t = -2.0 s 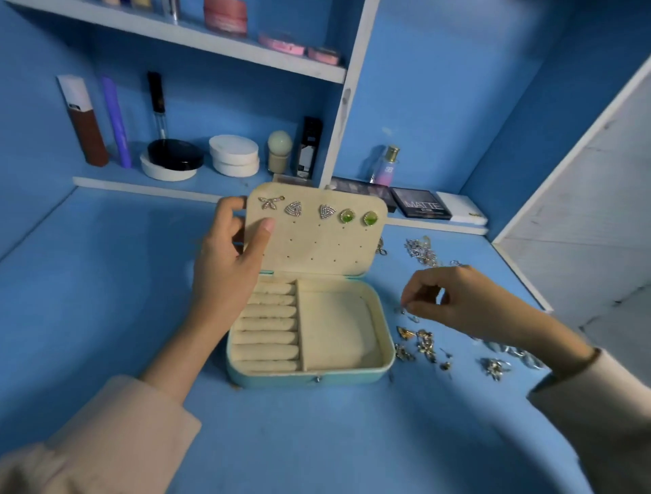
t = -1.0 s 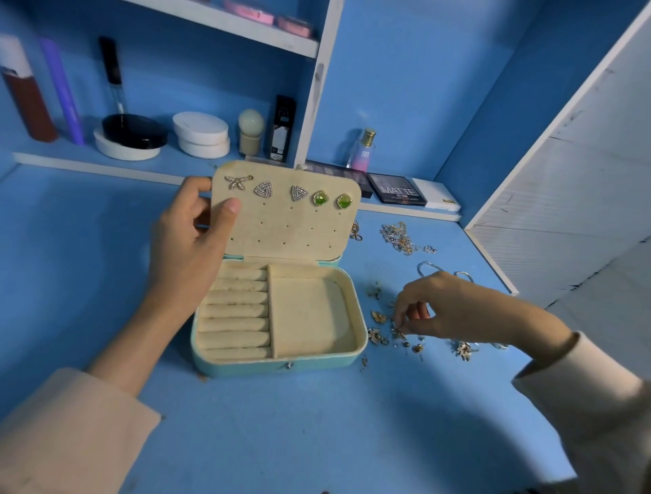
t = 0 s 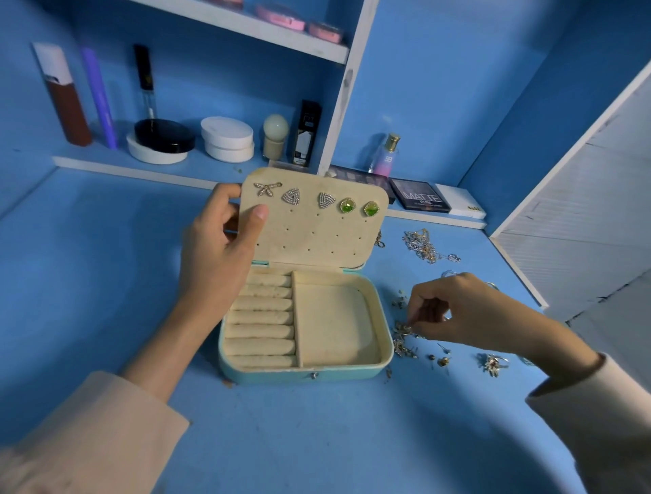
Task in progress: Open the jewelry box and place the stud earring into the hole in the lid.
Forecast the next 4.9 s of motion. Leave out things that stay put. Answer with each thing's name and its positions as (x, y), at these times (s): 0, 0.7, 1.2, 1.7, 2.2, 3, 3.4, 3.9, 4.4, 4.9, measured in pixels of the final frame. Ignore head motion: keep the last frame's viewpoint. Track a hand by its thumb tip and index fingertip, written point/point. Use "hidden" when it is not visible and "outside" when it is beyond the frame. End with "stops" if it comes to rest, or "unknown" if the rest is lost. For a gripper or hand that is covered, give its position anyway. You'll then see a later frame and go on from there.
starfish stud earring: (404, 329) (403, 331) (402, 328) (345, 280) (268, 223) (262, 198) (263, 202) stops
left hand: (262, 205)/(259, 202) (263, 205)/(260, 202) (263, 204)/(260, 202) (262, 205)/(265, 204) (249, 205)/(267, 193) (258, 201)/(269, 188) (260, 206)/(267, 196) (263, 209)/(266, 195) (264, 205)/(266, 196) (262, 204)/(264, 200)
right hand: (413, 328)/(409, 328) (404, 337)/(396, 327) (401, 326)/(395, 329) (355, 284)/(345, 276) (272, 219)/(265, 214) (266, 201)/(270, 203) (271, 211)/(269, 207) (278, 210)/(270, 205) (288, 219)/(274, 205) (398, 268)/(393, 271)

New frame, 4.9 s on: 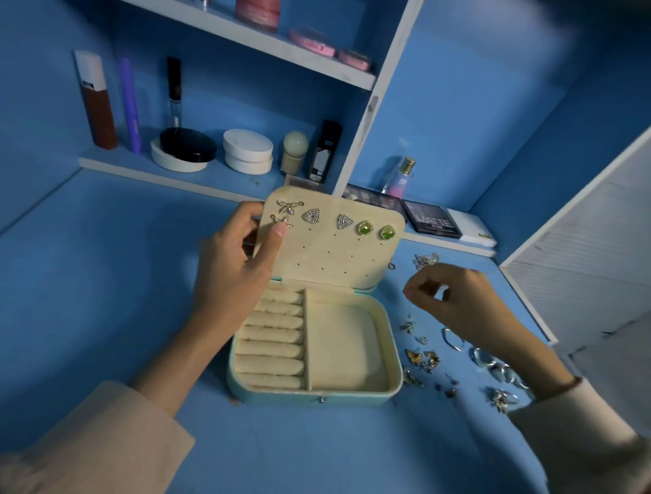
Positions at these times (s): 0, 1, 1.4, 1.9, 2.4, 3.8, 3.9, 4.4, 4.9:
cream perforated earring panel of the jewelry box: (329, 240) (329, 238) (328, 238) (329, 238) (329, 238) (329, 238) (329, 238) (333, 245) (332, 285)
tiny earring back: hidden hidden hidden hidden hidden (401, 310) (401, 310) (416, 266) (301, 252)
left hand: (282, 222)/(284, 218) (282, 222)/(283, 219) (282, 222)/(282, 219) (282, 222)/(282, 219) (281, 221)/(283, 218) (282, 221)/(282, 217) (283, 221)/(283, 217) (285, 231)/(284, 231) (270, 275)/(265, 266)
right hand: (409, 293)/(405, 296) (405, 322)/(401, 322) (429, 317)/(415, 317) (433, 324)/(418, 324) (426, 322)/(413, 323) (406, 308)/(398, 308) (405, 308)/(399, 308) (417, 269)/(415, 269) (304, 254)/(299, 253)

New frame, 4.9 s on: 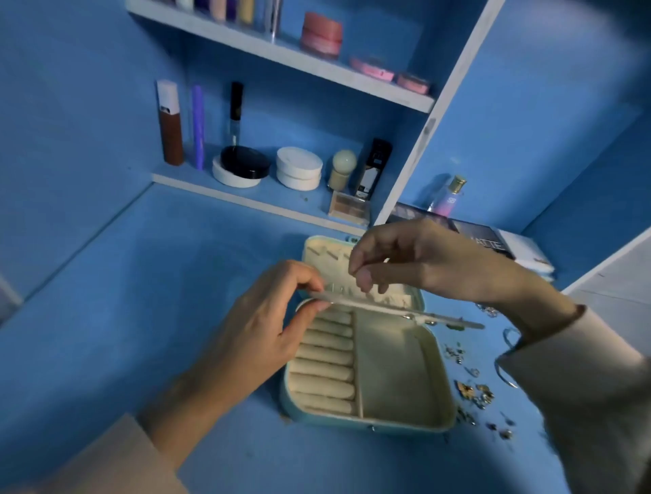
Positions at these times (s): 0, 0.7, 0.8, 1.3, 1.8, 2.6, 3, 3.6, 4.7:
cream perforated earring panel of the jewelry box: (387, 311) (384, 311) (383, 312) (385, 312) (385, 313) (385, 282) (383, 263) (377, 260) (374, 257)
gold butterfly stud earring: (465, 390) (465, 390) (465, 390) (465, 390) (465, 390) (465, 390) (465, 390) (465, 390) (461, 376)
tiny earring back: (355, 275) (331, 286) (330, 286) (329, 294) (330, 295) hidden hidden hidden hidden
left hand: (325, 297)/(320, 287) (320, 300)/(316, 289) (319, 301)/(316, 290) (320, 299)/(316, 289) (321, 299)/(316, 290) (333, 268)/(321, 257) (343, 247)/(329, 236) (333, 262)/(325, 228) (329, 262)/(321, 227)
right hand: (358, 277)/(354, 276) (335, 286)/(327, 291) (334, 286)/(327, 291) (328, 295)/(321, 300) (335, 294)/(327, 299) (436, 239)/(414, 264) (465, 283)/(440, 271) (479, 379)/(469, 382) (466, 369)/(463, 370)

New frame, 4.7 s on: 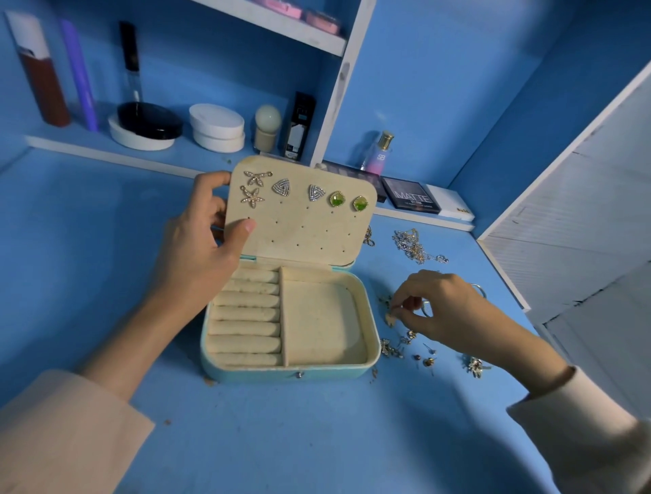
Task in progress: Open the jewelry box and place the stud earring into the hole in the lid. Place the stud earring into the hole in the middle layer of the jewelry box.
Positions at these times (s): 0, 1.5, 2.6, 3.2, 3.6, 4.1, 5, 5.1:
cream perforated earring panel of the jewelry box: (298, 212) (299, 215) (297, 233) (282, 267) (286, 274) (298, 279) stops
gold butterfly stud earring: (391, 319) (275, 217) (272, 234) hidden hidden hidden hidden hidden
left hand: (251, 221)/(237, 183) (258, 218)/(242, 185) (211, 222)/(197, 218) (239, 286)/(259, 265) (237, 278)/(248, 256) (235, 287)/(236, 277) (235, 285)/(246, 278) (235, 285)/(252, 270)
right hand: (394, 311)/(392, 312) (286, 212)/(297, 201) (283, 217)/(309, 205) (297, 252)/(313, 256) (281, 292)/(303, 275) (406, 280)/(400, 280) (392, 294)/(390, 294) (399, 289)/(402, 290)

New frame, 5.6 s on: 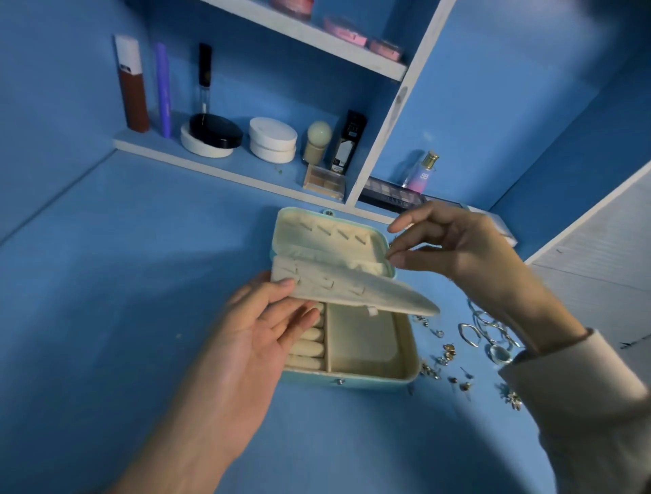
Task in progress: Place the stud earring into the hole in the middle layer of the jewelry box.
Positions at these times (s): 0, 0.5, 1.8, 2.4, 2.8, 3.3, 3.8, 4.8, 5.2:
cream perforated earring panel of the jewelry box: (348, 286) (344, 287) (342, 285) (342, 286) (341, 288) (342, 265) (352, 235) (343, 224) (343, 223)
tiny earring back: (389, 257) (327, 270) (324, 273) (324, 274) (324, 276) hidden hidden hidden hidden
left hand: (295, 291)/(292, 276) (293, 288)/(286, 265) (288, 283)/(288, 263) (288, 283)/(292, 264) (288, 283)/(293, 262) (290, 257)/(299, 249) (294, 240)/(296, 215) (293, 234)/(292, 204) (293, 232)/(292, 203)
right hand: (391, 262)/(391, 234) (333, 277)/(315, 246) (328, 273)/(289, 209) (328, 273)/(274, 210) (329, 277)/(285, 223) (364, 287)/(359, 270) (381, 208)/(372, 195) (452, 342)/(439, 343) (423, 372)/(419, 356)

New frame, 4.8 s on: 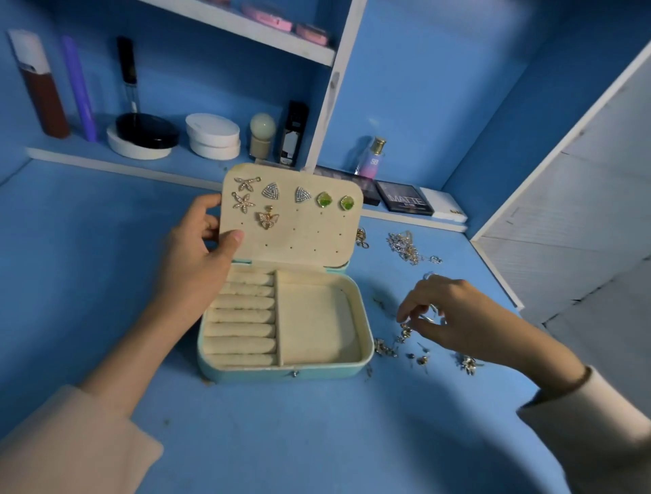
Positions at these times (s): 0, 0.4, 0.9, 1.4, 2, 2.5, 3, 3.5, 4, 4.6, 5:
cream perforated earring panel of the jewelry box: (290, 216) (290, 216) (290, 216) (291, 216) (292, 217) (290, 217) (290, 217) (290, 217) (292, 225) (286, 267) (285, 276)
gold butterfly stud earring: (381, 347) (381, 347) (381, 347) (387, 304) (316, 246) (289, 228) (292, 221) (294, 222) (294, 231) hidden hidden
left hand: (239, 232)/(234, 200) (239, 229)/(234, 200) (239, 230)/(234, 199) (241, 230)/(237, 199) (243, 231)/(241, 200) (243, 230)/(239, 201) (245, 231)/(241, 206) (245, 232)/(243, 204) (226, 217)/(209, 195) (309, 293)/(284, 250) (285, 285)/(268, 252)
right hand: (408, 320)/(395, 323) (380, 353)/(377, 338) (379, 349)/(377, 348) (392, 301)/(398, 301) (326, 245)/(321, 236) (299, 222)/(295, 218) (299, 212)/(301, 210) (305, 206)/(326, 178) (303, 217)/(322, 190) (316, 266)/(321, 246) (326, 302)/(321, 265)

